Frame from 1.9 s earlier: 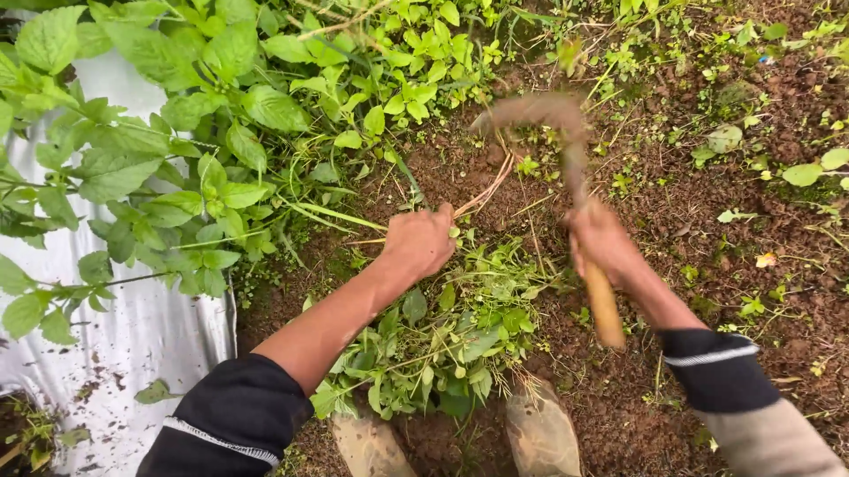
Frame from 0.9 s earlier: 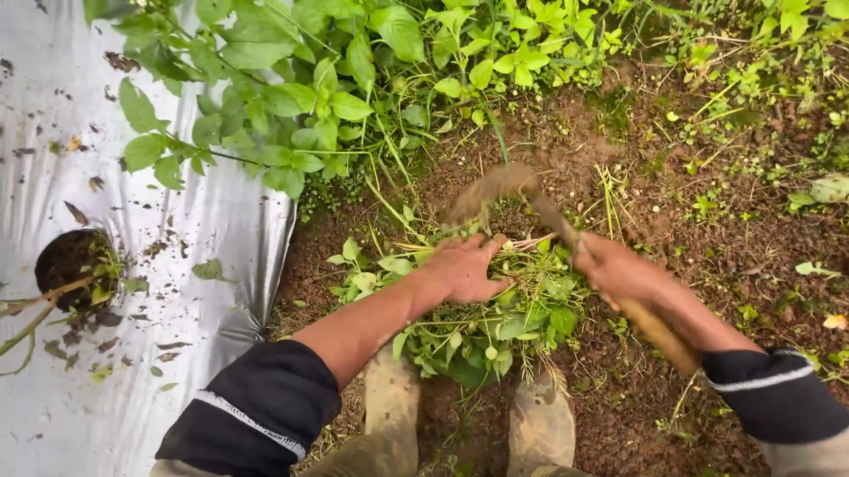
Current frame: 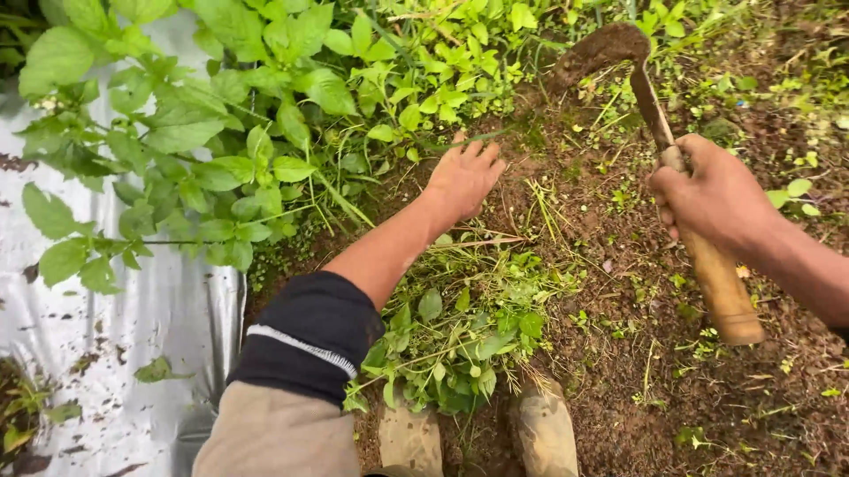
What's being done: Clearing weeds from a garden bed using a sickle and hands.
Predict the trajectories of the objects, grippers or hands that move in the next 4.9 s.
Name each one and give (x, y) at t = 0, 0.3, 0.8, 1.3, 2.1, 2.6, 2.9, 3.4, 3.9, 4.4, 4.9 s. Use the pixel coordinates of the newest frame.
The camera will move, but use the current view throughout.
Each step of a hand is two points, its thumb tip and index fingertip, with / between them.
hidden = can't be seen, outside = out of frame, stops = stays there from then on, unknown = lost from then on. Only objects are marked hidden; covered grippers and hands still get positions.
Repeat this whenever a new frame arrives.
sickle with wooden handle: (666, 143) (675, 152) (627, 143) (613, 120) (611, 154) (539, 188) (585, 144) (576, 144) (520, 205) (531, 226) (553, 212)
left hand: (475, 198)/(507, 161) (515, 153)/(532, 96) (491, 108)/(464, 96) (467, 112)/(458, 112) (463, 112)/(460, 101) (454, 102)/(452, 101) (449, 106)/(449, 102) (453, 109)/(451, 111) (458, 120)/(454, 129) (448, 150)/(441, 141) (395, 164)/(387, 152)
right hand: (658, 182)/(658, 181) (666, 180)/(656, 177) (601, 159)/(600, 155) (584, 137)/(579, 136) (584, 169)/(581, 166) (526, 208)/(524, 211) (563, 159)/(558, 158) (547, 161)/(542, 159) (515, 225)/(510, 225) (527, 244)/(523, 250) (547, 236)/(542, 234)

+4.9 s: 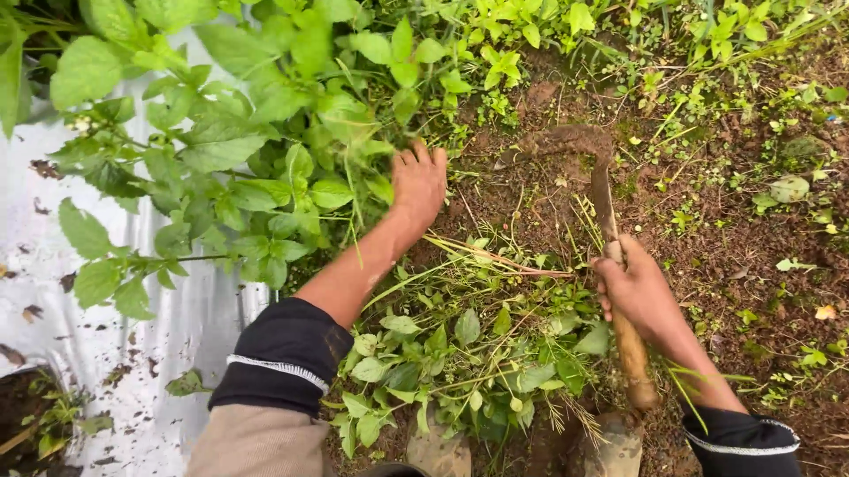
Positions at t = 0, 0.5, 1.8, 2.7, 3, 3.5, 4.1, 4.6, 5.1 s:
sickle with wooden handle: (610, 238) (528, 204) (539, 195) (580, 173) (520, 239) (573, 203) (470, 177) (462, 169) (469, 178)
left hand: (436, 175)/(427, 162) (437, 197)/(424, 179) (424, 191)/(423, 193) (427, 234)/(432, 232) (442, 264)/(441, 269) (420, 230)/(421, 196) (384, 199)/(374, 133) (340, 165)/(383, 144) (329, 181)/(355, 147)
right hand: (602, 264)/(596, 261) (527, 232)/(522, 230) (534, 222)/(526, 218) (556, 204)/(551, 201) (516, 261)/(511, 265) (557, 230)/(555, 230) (459, 203)/(459, 200) (450, 191)/(453, 190) (462, 203)/(462, 199)

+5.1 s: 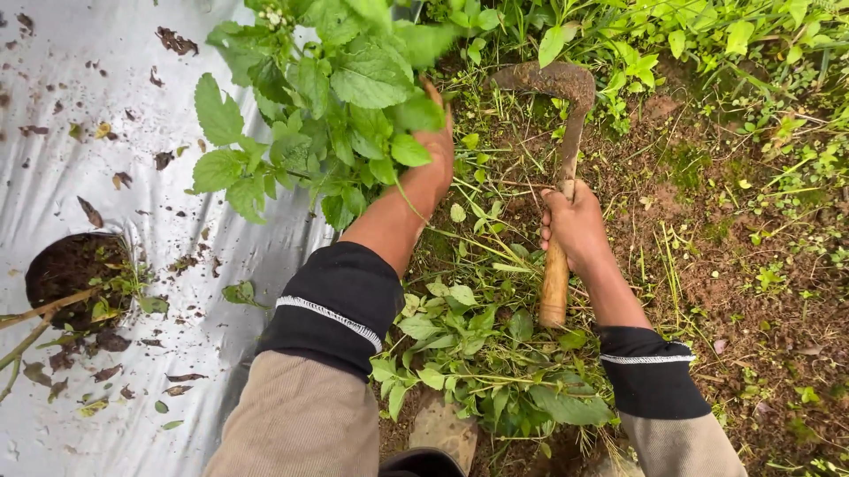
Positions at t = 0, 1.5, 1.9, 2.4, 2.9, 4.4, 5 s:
sickle with wooden handle: (566, 172) (550, 184) (567, 180) (611, 264) (536, 213) (589, 245) (654, 235)
pile of cut green weeds: (488, 347) (488, 347) (488, 347) (488, 347) (488, 347) (494, 336) (463, 332)
left hand: (410, 135)/(444, 108) (433, 182)/(427, 184) (425, 184)/(421, 185) (410, 186)/(410, 185) (425, 176)/(421, 187) (449, 291)/(473, 269) (399, 152)/(434, 92)
right hand: (551, 195)/(549, 191) (542, 217)/(536, 211) (561, 212)/(556, 202) (605, 287)/(596, 285) (535, 237)/(536, 223) (590, 268)/(593, 274) (643, 265)/(651, 272)

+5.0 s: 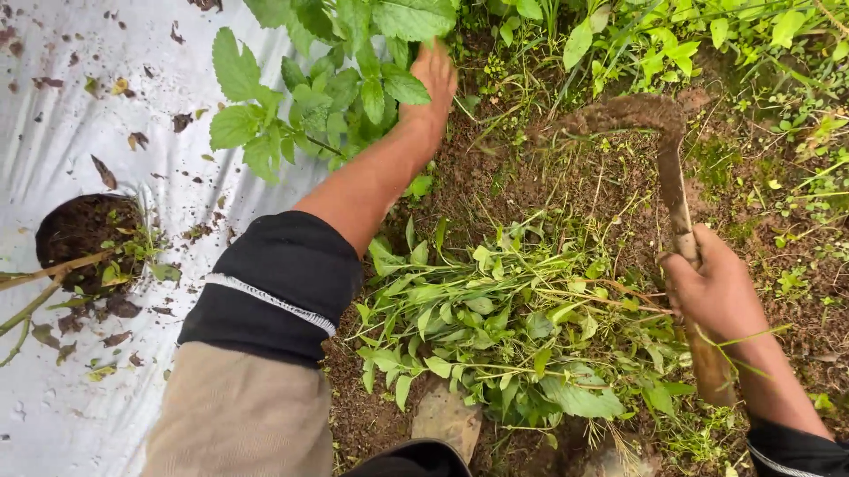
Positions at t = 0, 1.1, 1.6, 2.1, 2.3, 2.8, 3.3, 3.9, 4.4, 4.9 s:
sickle with wooden handle: (682, 228) (534, 148) (575, 154) (553, 169) (563, 188) (613, 196) (564, 219) (526, 185) (556, 188) (572, 156)
tall broad-leaved weed: (338, 80) (300, 204) (299, 205) (298, 238) (302, 264) (300, 203) (298, 270) (364, 286) (363, 279) hidden
left hand: (419, 131)/(459, 70) (412, 145)/(407, 152) (412, 152)/(407, 157) (419, 189)/(407, 177) (414, 229)/(414, 207) (479, 240)/(465, 168) (379, 194)/(370, 195) (441, 269)/(447, 258) (449, 200)/(407, 197) (421, 195)/(419, 200)
right hand: (667, 258)/(676, 266) (509, 183)/(507, 174) (529, 181)/(532, 168) (532, 204)/(530, 196) (544, 219)/(540, 212) (591, 230)/(596, 231) (551, 247)/(550, 246) (511, 214)/(509, 213) (547, 214)/(549, 216) (544, 187)/(542, 182)

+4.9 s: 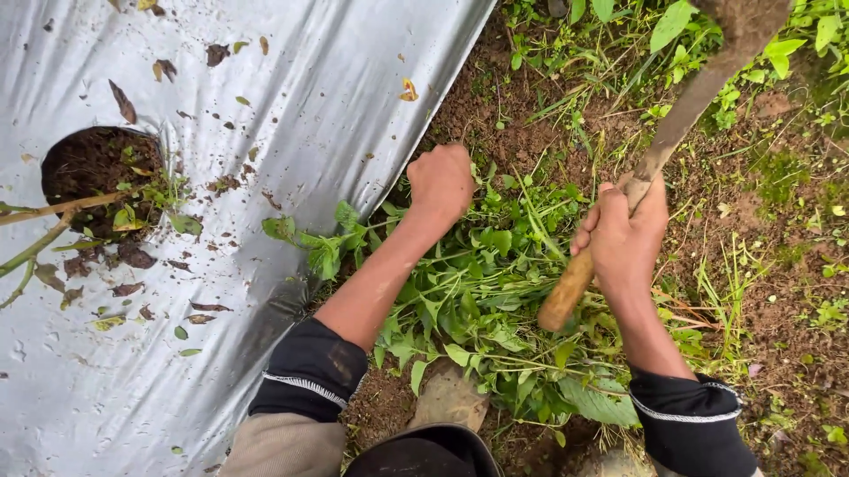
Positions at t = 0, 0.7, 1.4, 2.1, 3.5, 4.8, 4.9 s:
sickle with wooden handle: (650, 162) (663, 265) (686, 186) (686, 225) outside (812, 364) (804, 353)
pile of cut green weeds: (504, 294) (504, 294) (504, 294) (541, 301) (634, 280) (563, 236) (566, 232)
left hand: (459, 176)/(456, 180) (474, 266)/(496, 265) (453, 179)/(481, 176) (543, 243)/(524, 205) (551, 243)/(654, 244) (563, 300)/(620, 344) (558, 292)/(617, 340)
right hand: (609, 190)/(610, 185) (662, 304)/(662, 317) (666, 217)/(664, 216) (663, 259)/(660, 258) (813, 401)/(823, 401) (775, 389)/(778, 389) (768, 372)/(769, 373)

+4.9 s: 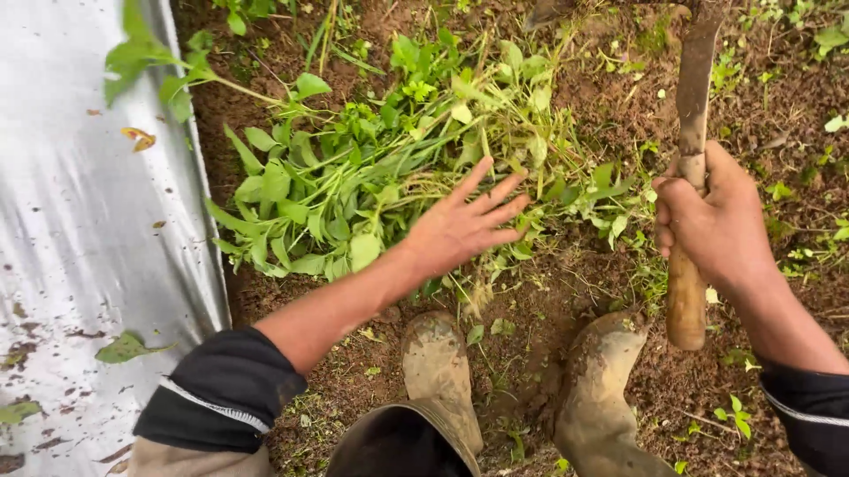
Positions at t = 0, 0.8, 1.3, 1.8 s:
sickle with wooden handle: (692, 146) (625, 158) (566, 250) (558, 280)
pile of cut green weeds: (411, 166) (429, 167) (460, 196) (506, 182)
left hand: (455, 220)/(532, 232) (374, 215)/(371, 114) (418, 256)/(393, 170) (482, 243)/(438, 164)
right hand: (671, 184)/(669, 186) (613, 194)/(609, 194) (550, 283)/(554, 252) (543, 302)/(536, 295)

